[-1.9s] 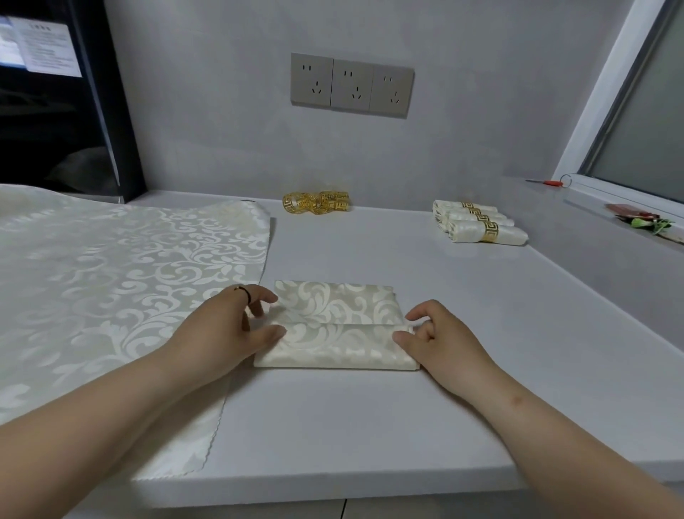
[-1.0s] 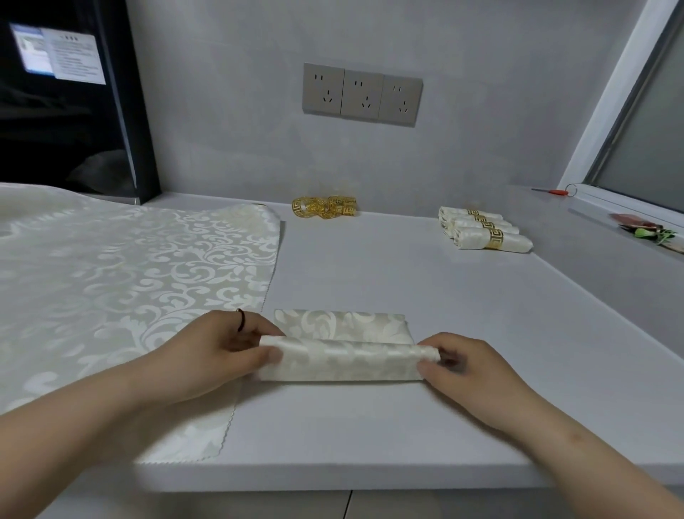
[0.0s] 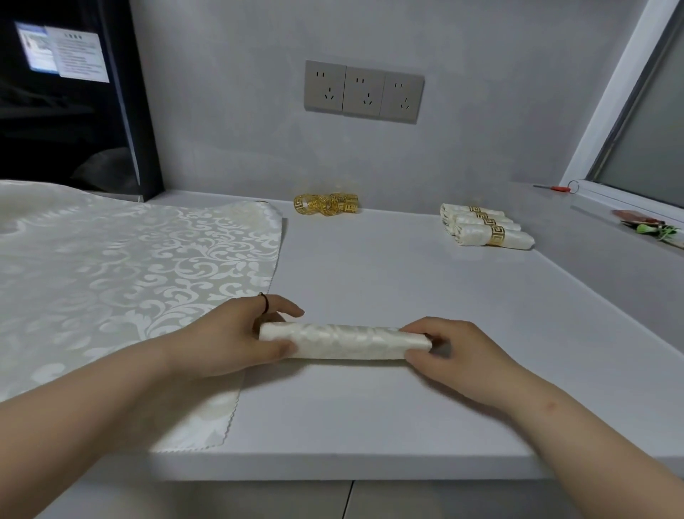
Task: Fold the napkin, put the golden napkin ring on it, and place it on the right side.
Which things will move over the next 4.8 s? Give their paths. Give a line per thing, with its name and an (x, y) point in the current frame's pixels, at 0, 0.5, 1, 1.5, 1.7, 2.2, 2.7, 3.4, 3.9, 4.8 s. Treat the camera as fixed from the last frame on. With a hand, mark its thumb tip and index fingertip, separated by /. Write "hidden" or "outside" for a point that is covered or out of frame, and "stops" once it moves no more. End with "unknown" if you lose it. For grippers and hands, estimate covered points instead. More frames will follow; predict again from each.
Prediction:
cream patterned napkin: (344, 341) (348, 329) (351, 329) (351, 323) (332, 318) (310, 294) (310, 265) (309, 267) (295, 287) (306, 275)
golden napkin ring: hidden hidden hidden hidden hidden hidden hidden (339, 202) (401, 312) (371, 286)
left hand: (297, 347)/(309, 311) (361, 338)/(366, 297) (357, 331)/(364, 299) (374, 328)/(372, 287) (397, 323)/(386, 297) (360, 284)/(355, 273) (320, 252)/(311, 250) (317, 254)/(310, 253) (349, 271)/(337, 263) (330, 261)/(320, 258)
right hand: (401, 346)/(391, 346) (385, 309)/(389, 306) (386, 329)/(381, 329) (379, 323)/(378, 314) (379, 320)/(382, 317) (395, 263)/(392, 261) (341, 205)/(328, 196) (348, 192)/(341, 194) (402, 289)/(396, 295) (359, 287)/(365, 274)

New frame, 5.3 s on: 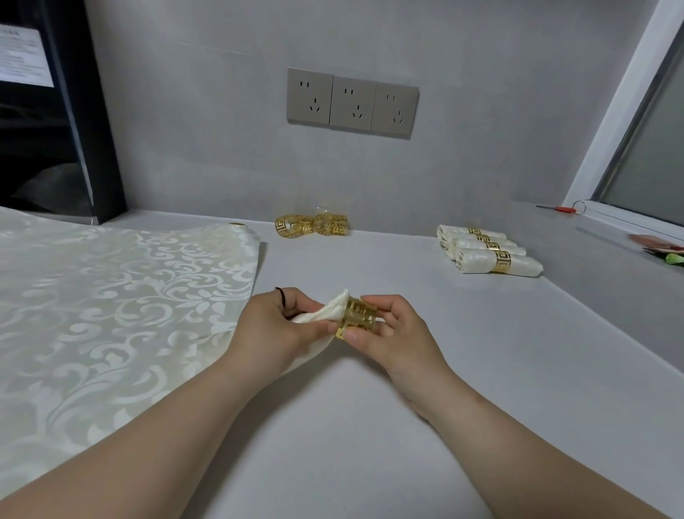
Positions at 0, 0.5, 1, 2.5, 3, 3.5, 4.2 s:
cream patterned napkin: (305, 334) (296, 349) (311, 339) (341, 334) (336, 335) (337, 338) (314, 353)
golden napkin ring: (357, 319) (359, 322) (349, 326) (318, 338) (313, 338) (315, 341) (327, 350)
left hand: (342, 326)/(324, 318) (336, 334)/(328, 327) (344, 333)/(329, 306) (324, 346)/(326, 312) (319, 351)/(314, 318) (324, 352)/(313, 319) (266, 381)/(274, 337)
right hand: (339, 329)/(359, 299) (335, 332)/(356, 296) (336, 342)/(353, 298) (382, 297)/(378, 324) (374, 333)/(385, 335) (370, 333)/(384, 324) (342, 370)/(340, 318)

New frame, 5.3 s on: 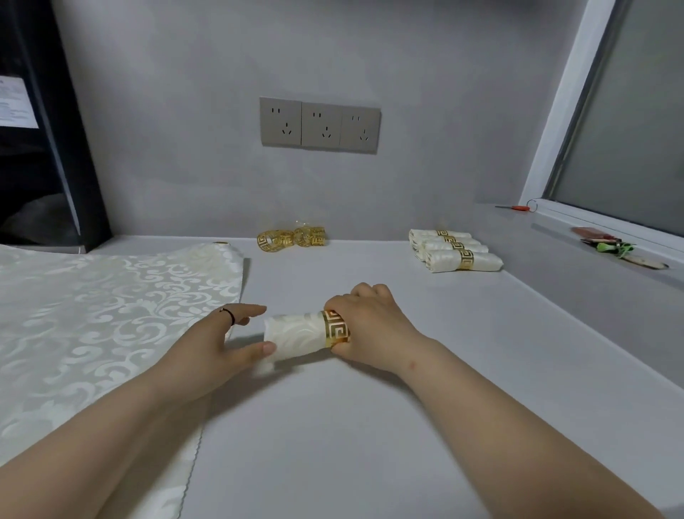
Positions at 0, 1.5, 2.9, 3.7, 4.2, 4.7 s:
cream patterned napkin: (315, 331) (465, 269) (474, 271) stops
golden napkin ring: (337, 329) (473, 268) stops
cream patterned napkin: (96, 326) (96, 326) (96, 326) outside outside (243, 400)
left hand: (272, 337)/(268, 303) (364, 330)/(366, 319) outside/(210, 501) (171, 396)/(157, 419) (105, 464)/(78, 471) outside
right hand: (329, 331)/(327, 312) (480, 273)/(470, 249) (348, 361)/(341, 345) (172, 471)/(166, 412) (291, 358)/(285, 378) (521, 374)/(538, 424)

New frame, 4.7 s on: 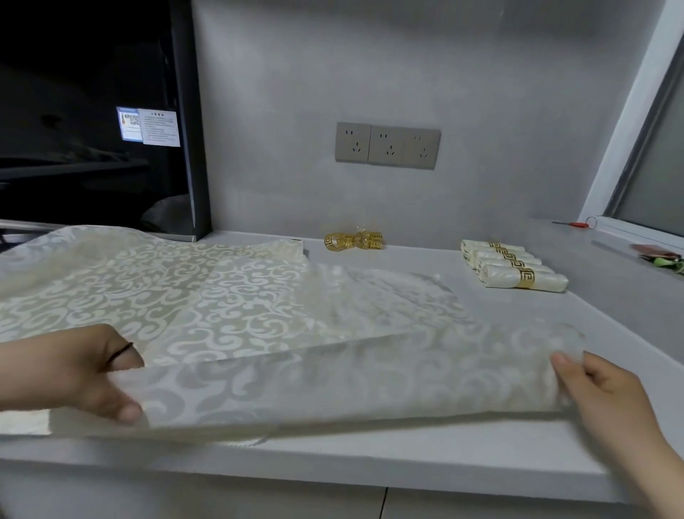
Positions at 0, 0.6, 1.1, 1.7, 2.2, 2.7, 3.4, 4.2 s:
cream patterned napkin: (326, 342) (346, 336) (340, 335) (344, 324) (338, 331) (338, 332) (333, 330) (338, 345)
left hand: (138, 417)/(123, 397) (226, 321)/(207, 320) (222, 318)/(206, 319) (325, 362)/(344, 333) (256, 343)/(252, 311) (243, 338)/(251, 309) (320, 346)/(318, 316) (317, 350)/(325, 317)
right hand: (551, 349)/(562, 388) (521, 325)/(535, 345) (493, 319)/(503, 336) (350, 353)/(337, 324) (399, 333)/(401, 313) (338, 311)/(341, 315) (329, 302)/(333, 309) (359, 273)/(358, 264)

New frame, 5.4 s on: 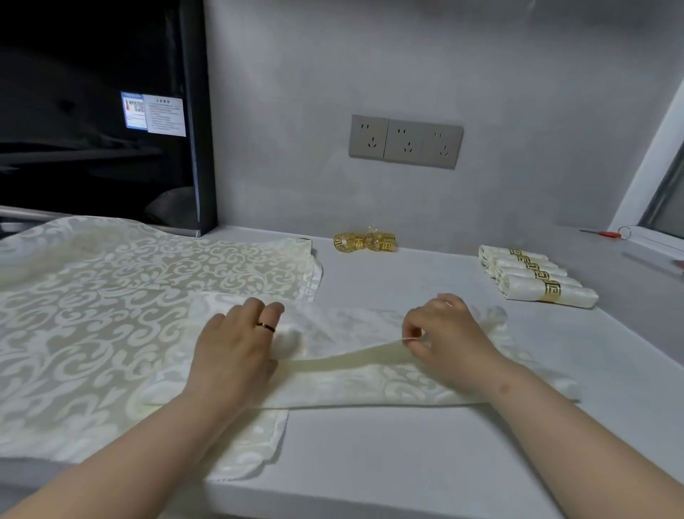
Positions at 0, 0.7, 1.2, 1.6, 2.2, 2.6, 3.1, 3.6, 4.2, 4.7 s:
cream patterned napkin: (347, 351) (354, 359) (354, 361) (362, 362) (358, 361) (356, 362) stops
left hand: (253, 391)/(272, 327) (214, 387)/(228, 382) (180, 385)/(187, 396) (321, 314)/(320, 281) (342, 347)/(337, 318) (295, 344)/(293, 314) (319, 413)/(321, 366) (312, 425)/(330, 353) (297, 322)/(299, 309) (299, 343)/(297, 318)
right hand: (400, 328)/(400, 335) (484, 362)/(478, 361) (450, 379)/(431, 382) (446, 388)/(428, 397) (360, 316)/(350, 299) (412, 332)/(430, 315) (386, 375)/(383, 357) (366, 391)/(376, 417) (345, 389)/(342, 391) (340, 372)/(330, 370)

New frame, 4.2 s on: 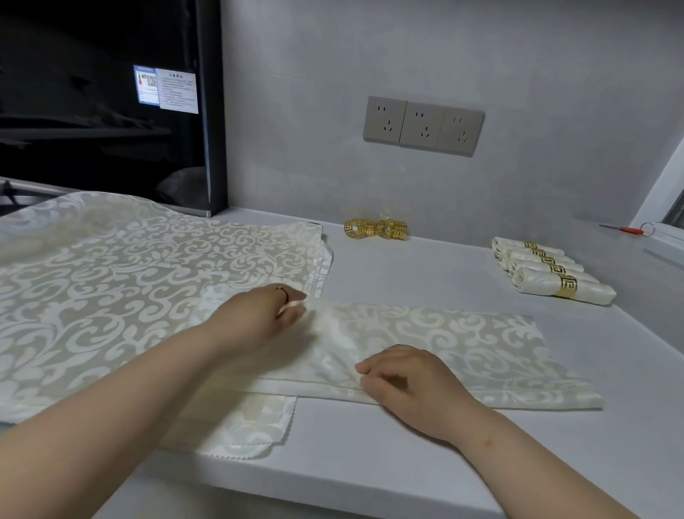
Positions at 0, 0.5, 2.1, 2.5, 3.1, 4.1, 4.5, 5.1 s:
cream patterned napkin: (358, 349) (360, 348) hidden hidden (468, 385) (484, 387) stops
left hand: (308, 305)/(310, 293) (308, 326)/(306, 302) unknown
right hand: (354, 373)/(350, 375) (349, 356)/(339, 354) (338, 336)/(350, 310) (455, 374)/(456, 344) (551, 372)/(541, 373) (565, 369)/(558, 370) (569, 373)/(552, 383) (489, 390)/(489, 356)

